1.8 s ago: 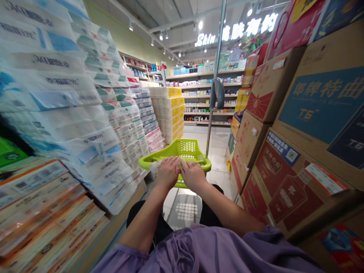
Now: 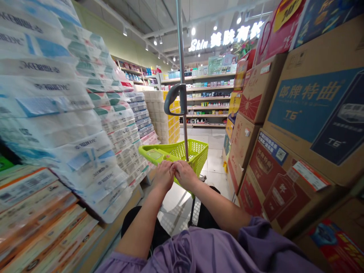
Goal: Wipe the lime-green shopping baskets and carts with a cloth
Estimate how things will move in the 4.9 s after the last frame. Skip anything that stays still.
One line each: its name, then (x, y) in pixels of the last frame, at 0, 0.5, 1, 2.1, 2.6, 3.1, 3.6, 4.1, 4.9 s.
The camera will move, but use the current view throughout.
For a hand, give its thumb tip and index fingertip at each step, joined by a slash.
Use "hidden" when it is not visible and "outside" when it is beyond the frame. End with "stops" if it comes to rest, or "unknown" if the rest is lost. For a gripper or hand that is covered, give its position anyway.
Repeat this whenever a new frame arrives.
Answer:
lime-green shopping cart: (181, 158) (178, 162) (176, 165) (175, 169) (178, 173) (182, 171) (182, 173) (181, 172) (177, 178)
small whitish cloth: (174, 172) (177, 170) (168, 173) (159, 174) (151, 177) (152, 172) (146, 174) (144, 172) (134, 178)
left hand: (174, 165)/(174, 167) (160, 165)/(162, 171) (161, 170)/(159, 175) (161, 174)/(155, 179) (154, 177)/(150, 179) unknown
right hand: (175, 170)/(171, 165) (182, 167)/(176, 163) (169, 175)/(166, 169) (165, 180)/(165, 172) (157, 184)/(160, 178) (157, 177)/(160, 172) (151, 179)/(153, 175) (152, 175)/(152, 172) (143, 187)/(140, 182)

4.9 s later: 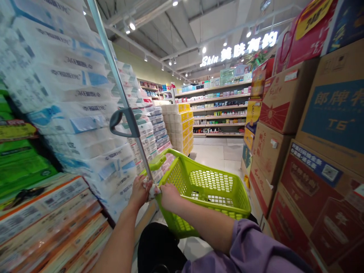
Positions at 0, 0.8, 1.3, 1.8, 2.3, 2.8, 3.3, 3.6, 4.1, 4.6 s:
lime-green shopping cart: (198, 193) (198, 192) (199, 192) (197, 189) (190, 184) (197, 179) (204, 180) (207, 180) (204, 181) (202, 181)
small whitish cloth: (155, 190) (153, 191) (152, 191) (166, 195) (168, 189) (180, 182) (189, 183) (194, 183) (190, 187) (187, 186)
right hand: (164, 200)/(161, 194) (147, 184)/(147, 187) (159, 203)/(154, 198) (174, 198)/(168, 190) (173, 193)/(169, 182) (187, 186)/(180, 180) unknown

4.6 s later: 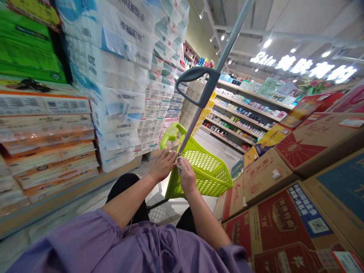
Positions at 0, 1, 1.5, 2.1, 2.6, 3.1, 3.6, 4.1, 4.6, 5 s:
small whitish cloth: (179, 162) (172, 169) (170, 168) (167, 177) (168, 169) (168, 169) (166, 177) (166, 171) (167, 174) (168, 179)
left hand: (174, 164)/(178, 155) (166, 160)/(174, 152) (164, 162)/(172, 152) (163, 162)/(173, 153) (163, 162)/(173, 152) (165, 162)/(173, 152) (164, 161)/(173, 152) stops
right hand: (181, 168)/(178, 160) (175, 170)/(171, 166) (172, 173)/(168, 168) (168, 177)/(166, 175) (169, 174)/(167, 171) (168, 174)/(165, 171) (167, 179)/(165, 177) (164, 179)/(162, 176) (167, 180)/(165, 178) (169, 183)/(167, 182)

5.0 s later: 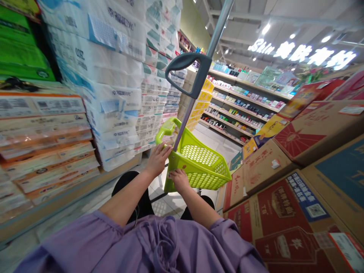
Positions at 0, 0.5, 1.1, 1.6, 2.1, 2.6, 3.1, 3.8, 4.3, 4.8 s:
small whitish cloth: (170, 175) (170, 174) (180, 171) (184, 169) (181, 173) (184, 169) (180, 158) (180, 158) (184, 163) (189, 165)
right hand: (171, 178)/(168, 178) (171, 178)/(168, 177) (180, 173)/(177, 171) (185, 174)/(181, 173) (182, 175)/(179, 173) (186, 175)/(181, 172) (182, 159)/(179, 152) (181, 157)/(177, 153) (188, 161)/(183, 160) (191, 163)/(187, 161)

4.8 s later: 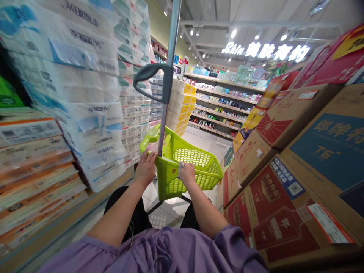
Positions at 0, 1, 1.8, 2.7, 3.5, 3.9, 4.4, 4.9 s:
small whitish cloth: (181, 169) (178, 159) (174, 164) (174, 166) (171, 163) (170, 164) (169, 164) (164, 149)
left hand: (152, 164)/(158, 154) (171, 160)/(175, 156) (168, 166)/(174, 161) (167, 166)/(171, 162) (161, 164)/(168, 160) (162, 165)/(169, 160) (163, 165)/(168, 159) (164, 149)/(159, 148)
right hand: (182, 167)/(178, 166) (186, 171)/(185, 163) (181, 181)/(179, 166) stops

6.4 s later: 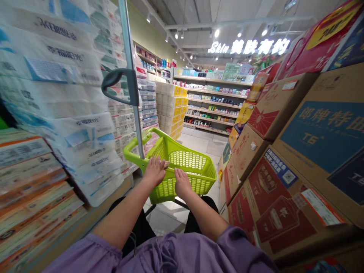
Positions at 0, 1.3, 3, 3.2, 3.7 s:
lime-green shopping cart: (173, 164) (165, 163) (168, 163) (170, 162) (174, 162)
small whitish cloth: (165, 164) (161, 165) hidden (168, 180) hidden
right hand: (177, 185)/(176, 170) (185, 186)/(185, 172) (175, 196)/(175, 191) (175, 195)/(178, 194) (179, 190)/(178, 185)

